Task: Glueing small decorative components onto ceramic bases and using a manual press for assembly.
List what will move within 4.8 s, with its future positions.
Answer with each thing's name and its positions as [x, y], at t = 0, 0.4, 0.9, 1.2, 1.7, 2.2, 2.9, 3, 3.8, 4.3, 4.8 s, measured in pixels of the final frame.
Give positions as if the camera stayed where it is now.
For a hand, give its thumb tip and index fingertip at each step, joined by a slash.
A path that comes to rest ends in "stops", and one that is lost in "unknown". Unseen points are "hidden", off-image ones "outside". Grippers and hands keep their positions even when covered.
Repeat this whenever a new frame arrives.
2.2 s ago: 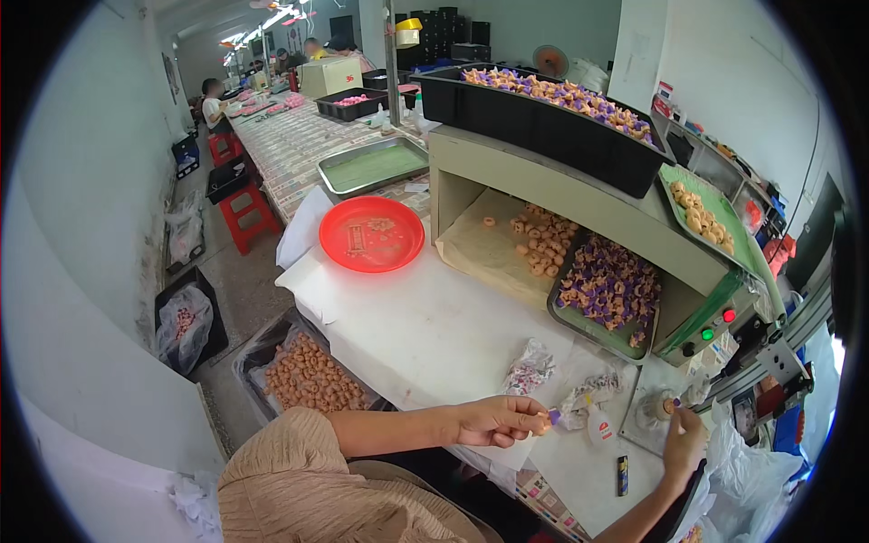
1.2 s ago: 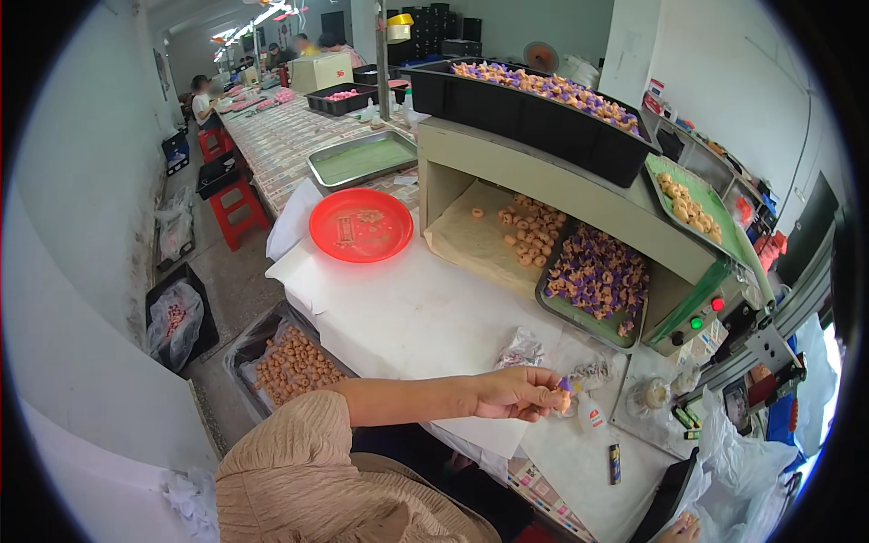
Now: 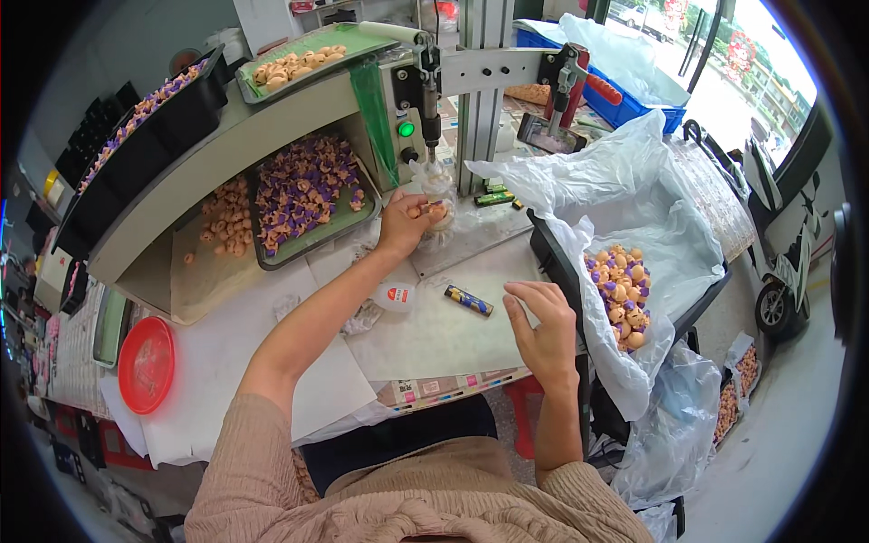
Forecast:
white glue bottle with yellow nozzle: [392, 296] [392, 296] [392, 296] [392, 296] [384, 303] [386, 322] [399, 375] [399, 375] stops
long white press lever: [394, 31] [394, 31] [432, 32] [505, 121] [499, 146] stops
peach figurine head: hidden hidden hidden [390, 232] [312, 324] [295, 386] [299, 390] stops
peach figurine head: hidden hidden hidden hidden [299, 354] [288, 414] [292, 417] stops
left hand: [444, 214]/[429, 217] [432, 224]/[424, 213] [431, 225]/[416, 218] [417, 237]/[404, 226] [303, 323]/[317, 308] [287, 390]/[298, 373] [288, 393]/[298, 376] [288, 393]/[298, 376] [293, 397]/[299, 379] stops
right hand: [513, 300]/[514, 288] [427, 125]/[429, 100] outside [530, 107]/[485, 124] [380, 323]/[381, 302] [360, 352]/[362, 328] [322, 416]/[336, 394] [322, 415]/[335, 393] [326, 417]/[337, 396] stops

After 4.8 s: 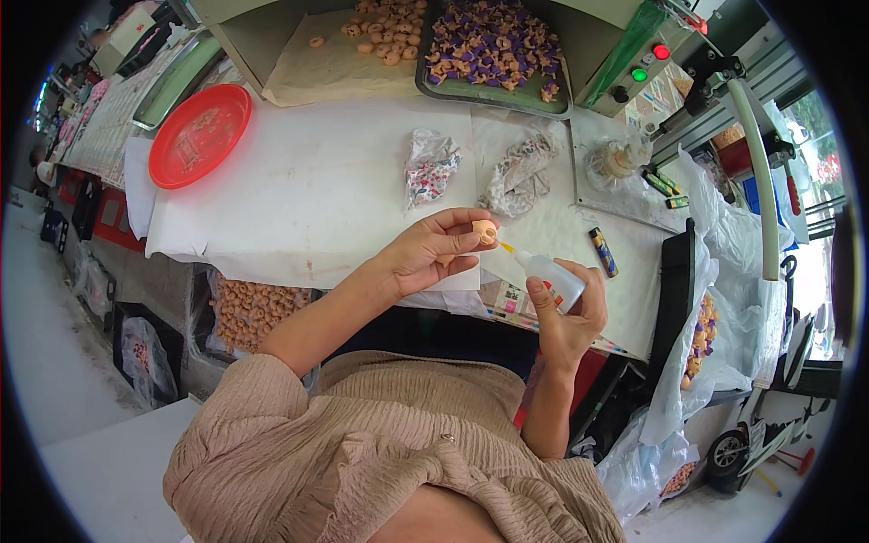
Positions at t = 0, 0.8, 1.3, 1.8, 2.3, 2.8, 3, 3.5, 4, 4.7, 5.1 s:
white glue bottle with yellow nozzle: [553, 281] [555, 242] [511, 193] [535, 200] stops
long white press lever: [763, 176] [763, 176] [763, 176] [763, 176] [763, 176] [763, 176] [763, 176] [763, 176] [763, 176] [763, 176] [753, 46]
peach figurine head: [485, 232] [476, 228] [408, 202] [344, 260] [330, 243] [423, 191] [473, 199] [497, 223] [490, 251] [521, 208] [546, 218]
peach figurine head: [445, 259] [437, 254] [372, 241] [311, 303] [300, 287] [384, 230] [433, 231] [455, 246] [448, 265] [486, 225] [516, 236]
purple figurine body: hidden hidden hidden hidden [467, 40] [497, 106] [531, 175] [528, 234] [512, 256] [536, 198] [562, 210]
left hand: [475, 236]/[485, 214] [463, 221]/[480, 215] [390, 196]/[423, 190] [317, 258]/[358, 242] [305, 239]/[345, 223] [401, 188]/[432, 180] [453, 190]/[480, 186] [482, 213]/[502, 209] [482, 235]/[492, 240] [512, 190]/[525, 198] [537, 201]/[549, 206]
right hand: [527, 279]/[557, 264] [539, 245]/[561, 235] [508, 196]/[524, 173] [444, 40]/[436, 10] [466, 44]/[463, 29] [496, 102]/[481, 90] [523, 181]/[518, 151] [515, 252]/[518, 208] [504, 269]/[504, 237] [693, 149]/[711, 126] unknown

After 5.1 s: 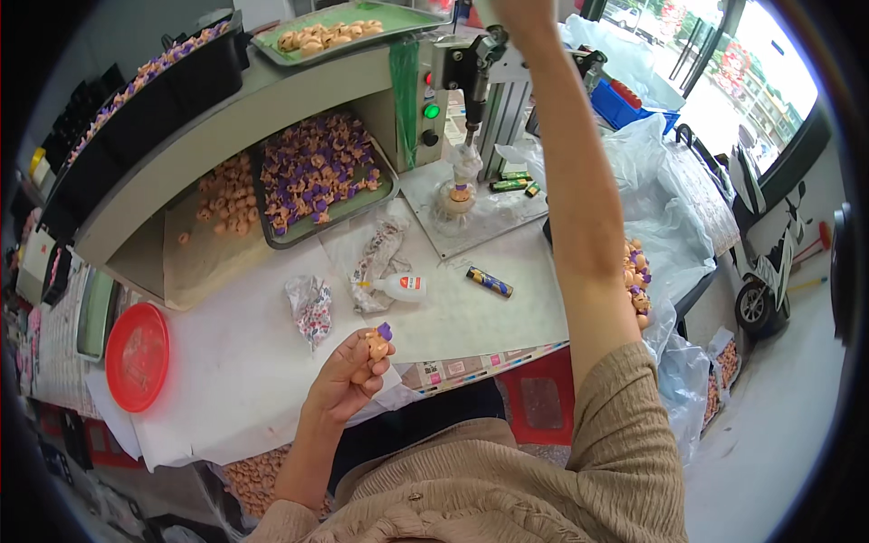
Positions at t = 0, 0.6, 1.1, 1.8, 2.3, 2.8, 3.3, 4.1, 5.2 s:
white glue bottle with yellow nozzle: [403, 286] [403, 286] [403, 286] [403, 286] [403, 286] [403, 286] [402, 286] [421, 319] [435, 348]
long white press lever: [486, 11] [443, 15] [443, 15] [443, 15] [443, 15] [583, 100] [558, 134] stops
peach figurine head: [376, 346] [353, 342] [343, 298] [457, 191] [458, 196] stops
peach figurine head: [360, 375] [339, 373] [330, 334] hidden hidden hidden [370, 300] [324, 370] [339, 373]
purple figurine body: [384, 331] [358, 324] [341, 283] [455, 187] [470, 187] hidden hidden hidden hidden
left hand: [359, 342]/[375, 334] [336, 338]/[350, 326] [343, 298]/[348, 285] [470, 195]/[460, 187] [467, 202]/[461, 185] [464, 214]/[451, 192] [369, 298]/[375, 280] [315, 375]/[323, 355] [331, 378]/[338, 360]
right hand: outside [451, 209]/[440, 196] [631, 248]/[648, 235] [529, 294]/[527, 280] [521, 107]/[531, 86] [598, 73]/[575, 58] [423, 307]/[420, 287] [375, 359]/[378, 334] [372, 389]/[388, 365]

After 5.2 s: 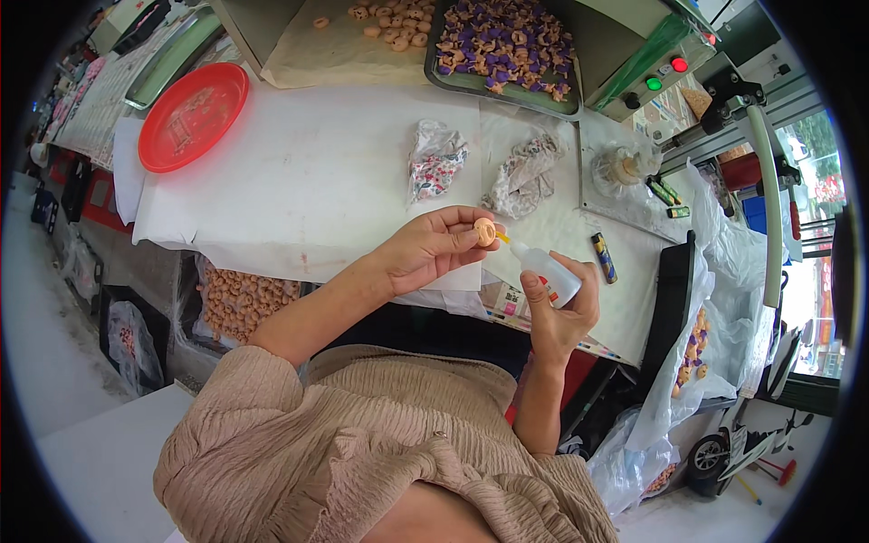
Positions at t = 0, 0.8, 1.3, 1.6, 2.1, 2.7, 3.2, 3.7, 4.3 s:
white glue bottle with yellow nozzle: [549, 274] [550, 281] [552, 283] [555, 286] [558, 283] [536, 199] [554, 195] stops
peach figurine head: [485, 231] [488, 236] [489, 232] [490, 232] [490, 230] [483, 204] [491, 205] [467, 196] [512, 205]
purple figurine body: hidden hidden hidden hidden hidden hidden hidden [542, 51] [562, 200]
left hand: [476, 231]/[490, 217] [479, 241]/[491, 219] [480, 238]/[492, 216] [481, 238]/[493, 217] [480, 234]/[492, 215] [476, 211]/[487, 191] [479, 210]/[490, 188] [454, 200]/[471, 182] [496, 201]/[515, 190]
right hand: [522, 272]/[553, 260] [524, 280]/[556, 265] [528, 277]/[556, 266] [530, 278]/[559, 267] [536, 277]/[564, 268] [557, 196]/[575, 182] [570, 81]/[578, 65] [543, 56]/[543, 43] [562, 205]/[557, 186]

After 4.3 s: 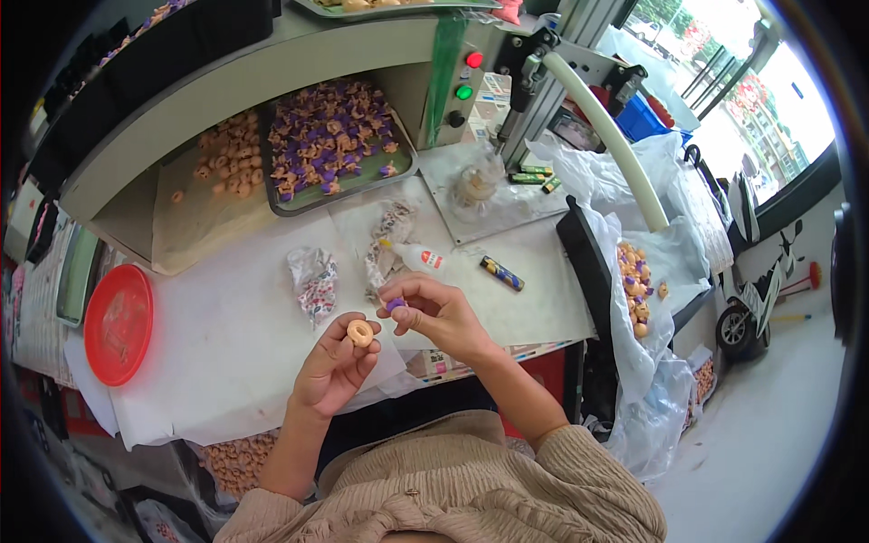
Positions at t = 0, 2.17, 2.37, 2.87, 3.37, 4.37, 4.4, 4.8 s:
long white press lever: [611, 136] [611, 136] [670, 79] outside stops
peach figurine head: [477, 183] [477, 183] [477, 183] [477, 183] [502, 184] hidden hidden hidden
peach figurine head: [360, 333] [418, 347] [404, 344] [396, 340] [399, 342] [446, 248] [454, 238] [499, 178]
purple figurine body: hidden hidden hidden [572, 180] [539, 190] hidden hidden hidden
purple figurine body: [395, 305] [450, 339] [433, 337] [422, 332] [424, 334] [459, 230] [466, 222] [503, 168]
left hand: [343, 341]/[358, 316] [427, 349]/[440, 335] [406, 345]/[419, 333] [398, 342]/[409, 327] [399, 342]/[411, 328] [458, 253]/[465, 241] [465, 243]/[471, 233] [512, 187]/[506, 180]
right hand: [396, 311]/[387, 295] [527, 236]/[527, 216] [640, 81]/[639, 64] [589, 136]/[589, 121] [524, 190]/[530, 167] [667, 269]/[671, 255] [665, 270]/[669, 255] [602, 287]/[599, 276]

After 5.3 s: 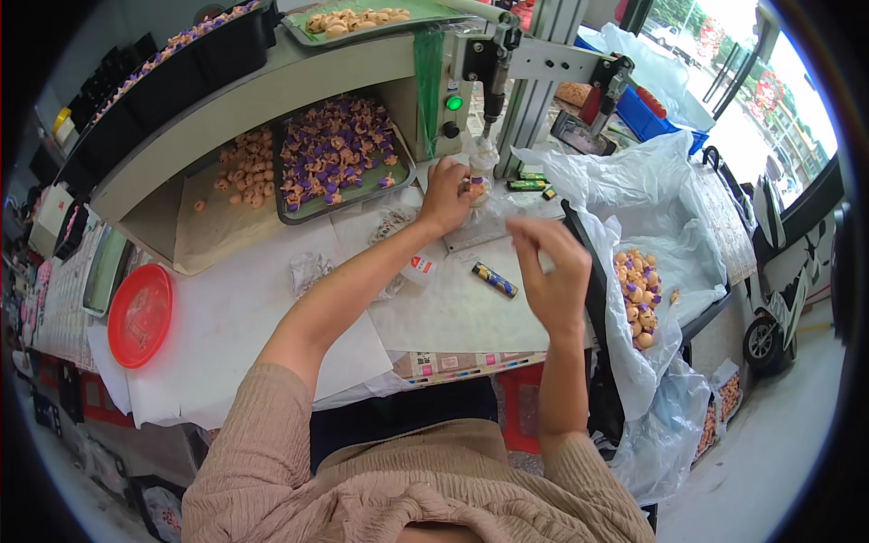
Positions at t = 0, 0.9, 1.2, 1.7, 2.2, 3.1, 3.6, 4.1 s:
long white press lever: [468, 7] [575, 135] stops
handful of peach figurine heads: hidden hidden hidden hidden [210, 215] [198, 244] [228, 281] [331, 351]
left hand: [472, 195]/[464, 180] [421, 219]/[411, 193] [256, 221]/[238, 200] [238, 213]/[232, 193] [219, 222]/[217, 213] [179, 226]/[188, 227] [216, 257]/[226, 245] [331, 333]/[343, 312]
right hand: [522, 234]/[517, 220] [577, 225]/[583, 175] [501, 336]/[497, 317] [387, 385]/[382, 376] [390, 391]/[385, 383] [391, 398]/[387, 391] [398, 351]/[394, 339] [400, 293]/[406, 265]

